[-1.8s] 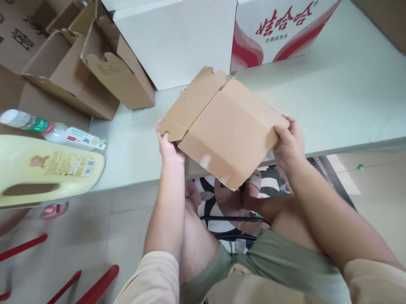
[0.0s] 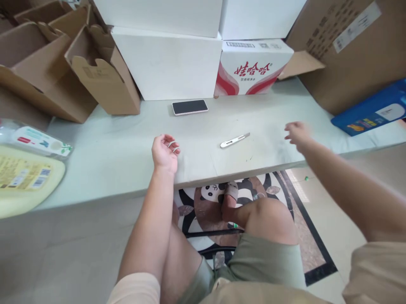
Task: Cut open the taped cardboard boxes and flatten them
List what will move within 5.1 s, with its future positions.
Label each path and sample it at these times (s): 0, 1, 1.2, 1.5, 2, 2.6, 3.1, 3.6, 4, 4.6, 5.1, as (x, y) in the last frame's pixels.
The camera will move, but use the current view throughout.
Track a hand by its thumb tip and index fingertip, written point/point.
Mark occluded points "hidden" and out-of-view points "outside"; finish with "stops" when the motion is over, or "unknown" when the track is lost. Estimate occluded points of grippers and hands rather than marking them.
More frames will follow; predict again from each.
white utility knife: (235, 140) (92, 92) (34, 56) (49, 61) (244, 165) (266, 151) (264, 151) (328, 150) (289, 154) (288, 149) (268, 122)
narrow taped brown cardboard box: (105, 76) (105, 76) (104, 81) (110, 92) (205, 153) (199, 153) (182, 141) (201, 109) (207, 137) (205, 153) (212, 156)
left hand: (164, 135)/(168, 139) (117, 148)/(118, 152) (115, 148)/(116, 152) (99, 152)/(102, 157) (140, 164)/(166, 157) (173, 136)/(168, 127) (149, 135)/(151, 129) (180, 131)/(193, 143) (196, 148)/(192, 153) (183, 144)/(181, 131) (190, 145)/(190, 132)

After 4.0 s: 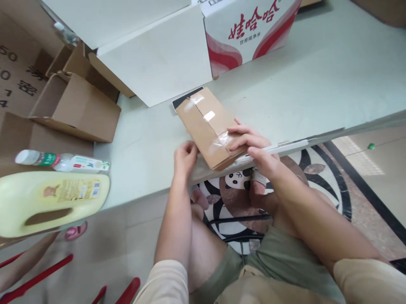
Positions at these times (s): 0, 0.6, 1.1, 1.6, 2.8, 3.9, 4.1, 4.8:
white utility knife: (282, 148) (280, 140) (249, 105) (216, 142) (211, 148) (221, 151) (229, 152) (239, 152)
narrow taped brown cardboard box: (209, 128) (210, 147) (220, 147) (222, 149) (220, 146) (221, 146) stops
left hand: (197, 144)/(196, 149) (178, 146)/(176, 131) (184, 146)/(184, 131) (190, 147)/(185, 131) (194, 146)/(190, 131) stops
right hand: (248, 150)/(231, 154) (247, 152)/(236, 160) (262, 120)/(254, 115) (239, 140)/(230, 143) (220, 148)/(209, 139) (237, 151)/(226, 149) (243, 156)/(232, 152) (251, 155)/(246, 158)

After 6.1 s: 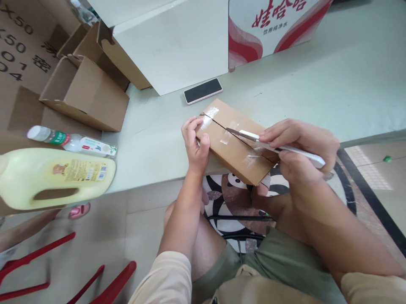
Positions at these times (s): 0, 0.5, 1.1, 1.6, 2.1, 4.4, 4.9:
white utility knife: (273, 144) (273, 144) (274, 145) (274, 145) (274, 145) (322, 108) (260, 124)
narrow taped brown cardboard box: (235, 141) (235, 141) (235, 141) (235, 141) (235, 141) (237, 144) (213, 143)
left hand: (205, 136)/(202, 122) (204, 136)/(201, 122) (204, 136)/(201, 122) (204, 136)/(201, 122) (204, 136)/(202, 122) (201, 137)/(198, 123) (169, 131)/(171, 124)
right hand: (284, 155)/(269, 155) (292, 156)/(270, 156) (292, 155)/(271, 155) (293, 156)/(269, 156) (292, 156)/(271, 156) (258, 128)/(257, 124) (260, 133)/(256, 128)

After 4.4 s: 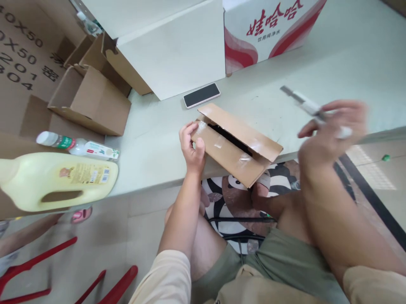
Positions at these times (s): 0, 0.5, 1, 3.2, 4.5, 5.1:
white utility knife: (314, 110) (257, 126) (258, 123) (258, 123) (258, 123) (219, 124)
narrow taped brown cardboard box: (235, 145) (208, 145) (212, 130) (230, 124) outside outside
left hand: (199, 139)/(197, 126) (170, 134)/(172, 128) (173, 133)/(182, 120) (199, 148)/(202, 133) (179, 137)/(182, 137) (157, 145)/(160, 148)
right hand: (254, 130)/(253, 126) (257, 134)/(253, 130) (241, 148)/(245, 123) (256, 133)/(259, 130) (339, 64)/(317, 89) (210, 133)/(216, 122)

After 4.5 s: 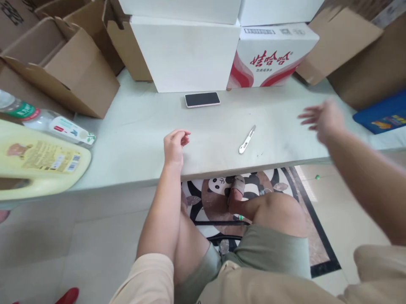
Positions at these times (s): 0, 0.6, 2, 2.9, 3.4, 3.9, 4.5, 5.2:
white utility knife: (247, 139) (220, 130) (253, 140) (286, 148) (283, 145) (268, 150) (258, 136) (245, 148)
wide taped brown cardboard box: (67, 69) (67, 69) (217, 147) (221, 140) (234, 140) (193, 132) (189, 141) (182, 130)
left hand: (183, 133)/(187, 135) (161, 137)/(165, 141) (173, 147)/(177, 139) (188, 138)/(172, 119) (217, 166)/(212, 144) (181, 139)/(195, 134) (188, 143)/(195, 139) (187, 142)/(190, 130)
right hand: (309, 107)/(293, 120) (211, 136)/(218, 127) (231, 138)/(239, 132) (269, 141)/(260, 130) (281, 136)/(267, 129) (270, 135)/(253, 140) (263, 138)/(254, 141) (247, 148)/(244, 155)

